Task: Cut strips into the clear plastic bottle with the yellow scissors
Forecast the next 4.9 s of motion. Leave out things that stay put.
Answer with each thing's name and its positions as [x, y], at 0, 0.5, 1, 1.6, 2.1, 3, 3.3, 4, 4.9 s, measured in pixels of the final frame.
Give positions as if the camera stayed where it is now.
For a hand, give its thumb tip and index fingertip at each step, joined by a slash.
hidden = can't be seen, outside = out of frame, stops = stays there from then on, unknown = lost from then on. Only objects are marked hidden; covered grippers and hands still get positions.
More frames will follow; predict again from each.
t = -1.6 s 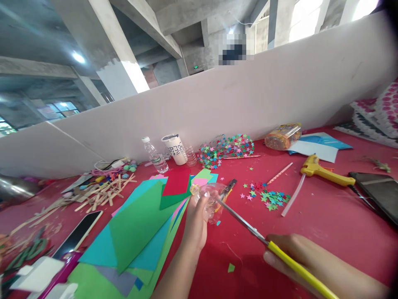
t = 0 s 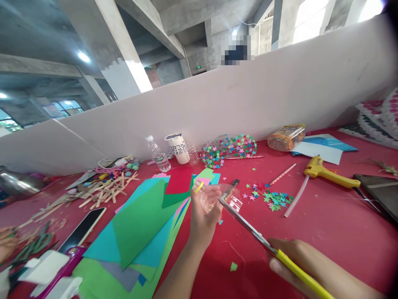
yellow-handled scissors: [275, 252] [275, 251] [276, 253] [278, 247] [276, 247] [272, 251] [276, 238] [275, 239] [273, 242]
cut clear plastic bottle with yellow neck ring: [217, 199] [215, 196] [221, 200] [224, 203] [224, 203] [208, 194] [213, 197] [210, 196] [217, 202]
left hand: [222, 199]/[206, 183] [218, 199]/[203, 183] [225, 205]/[208, 188] [229, 211]/[216, 190] [231, 210]/[217, 191] [212, 193]/[199, 183] [216, 195]/[208, 186] [198, 184]/[203, 186] [215, 193]/[214, 189]
right hand: [263, 256]/[275, 283] [263, 263]/[278, 286] [267, 260]/[281, 282] [267, 256]/[276, 275] [261, 254]/[274, 279] [266, 267]/[287, 296] [265, 248]/[272, 271] [263, 254]/[271, 261] [262, 252]/[286, 270]

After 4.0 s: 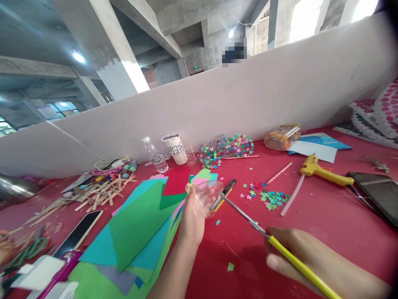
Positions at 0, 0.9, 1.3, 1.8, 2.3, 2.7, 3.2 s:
yellow-handled scissors: [271, 238] [269, 242] [272, 239] [270, 251] [271, 245] [270, 245] [273, 248]
cut clear plastic bottle with yellow neck ring: [206, 197] [214, 203] [212, 202] [207, 200] [210, 201] stops
left hand: [195, 185]/[200, 187] [211, 194]/[211, 189] [213, 194]/[209, 184] [207, 192]/[206, 187] [211, 195]/[209, 189] [214, 197]/[212, 190] [213, 196]/[203, 181]
right hand: [259, 254]/[267, 260] [258, 252]/[281, 269] [269, 239]/[268, 274] [262, 268]/[275, 282] [262, 259]/[277, 282] [259, 255]/[275, 279] [264, 258]/[276, 282]

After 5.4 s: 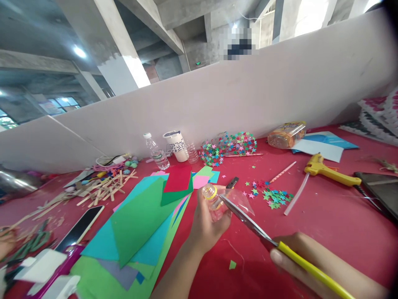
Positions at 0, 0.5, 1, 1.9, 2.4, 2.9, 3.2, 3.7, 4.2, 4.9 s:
yellow-handled scissors: [277, 245] [276, 245] [275, 245] [275, 236] [270, 236] [273, 226] [274, 225] [275, 227] [276, 230] [278, 236]
cut clear plastic bottle with yellow neck ring: [223, 203] [222, 202] [223, 202] [219, 199] [243, 239] [239, 231] [239, 223] [238, 220] [224, 205] [213, 199]
left hand: [230, 210]/[218, 190] [229, 209]/[217, 189] [227, 207]/[214, 189] [215, 196]/[214, 185] [242, 210]/[236, 199] [234, 202]/[233, 200] [229, 200]/[235, 198] [236, 213]/[240, 204] [212, 188]/[223, 192] [205, 187]/[211, 186]

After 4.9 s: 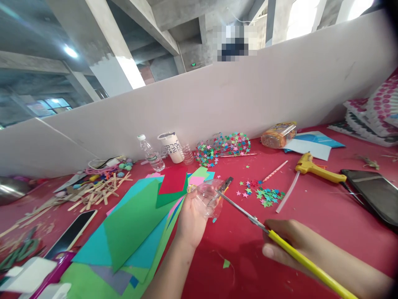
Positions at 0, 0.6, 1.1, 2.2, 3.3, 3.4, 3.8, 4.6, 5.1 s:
yellow-handled scissors: [270, 233] [267, 234] [269, 233] [269, 242] [270, 243] [270, 243] [269, 246] stops
left hand: [199, 188]/[205, 187] [202, 192]/[205, 189] [212, 193]/[208, 189] [206, 192]/[206, 188] [207, 193]/[206, 188] [207, 192]/[205, 188] [209, 195]/[201, 185] [215, 201]/[204, 189] [215, 201]/[203, 189]
right hand: [258, 250]/[270, 253] [253, 244]/[269, 254] [255, 243]/[276, 259] [258, 256]/[275, 275] [252, 249]/[278, 265] [253, 250]/[279, 266] [255, 255]/[276, 282] [258, 255]/[279, 288] [257, 254]/[266, 272]

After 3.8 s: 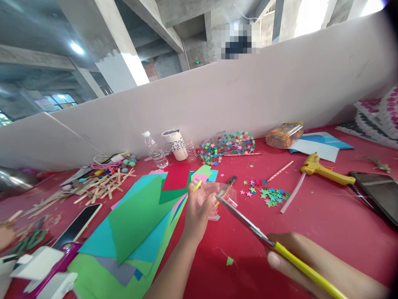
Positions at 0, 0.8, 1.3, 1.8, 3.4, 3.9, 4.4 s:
left hand: [214, 193]/[206, 183] [220, 199]/[209, 186] [220, 199]/[207, 186] [224, 202]/[210, 187] stops
right hand: [261, 253]/[280, 281] [264, 253]/[284, 287] [261, 253]/[270, 271] [267, 245]/[289, 273] [260, 252]/[278, 276] [260, 253]/[269, 269] unknown

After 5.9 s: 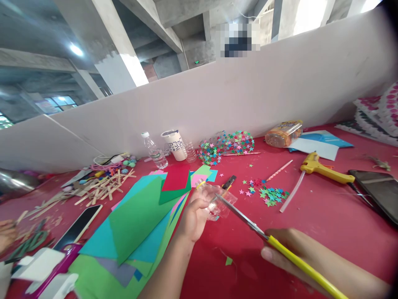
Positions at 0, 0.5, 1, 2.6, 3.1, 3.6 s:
yellow-handled scissors: [270, 239] [268, 241] [274, 230] hidden hidden [273, 245]
cut clear plastic bottle with yellow neck ring: [216, 200] [220, 204] [216, 202] [212, 199] [221, 209] [223, 209]
left hand: [209, 205]/[212, 191] [217, 212]/[217, 190] [213, 202]/[211, 188] [210, 200]/[203, 185] [220, 208]/[215, 192] [222, 210]/[220, 194]
right hand: [254, 251]/[277, 268] [253, 251]/[276, 266] [264, 246]/[288, 266] unknown

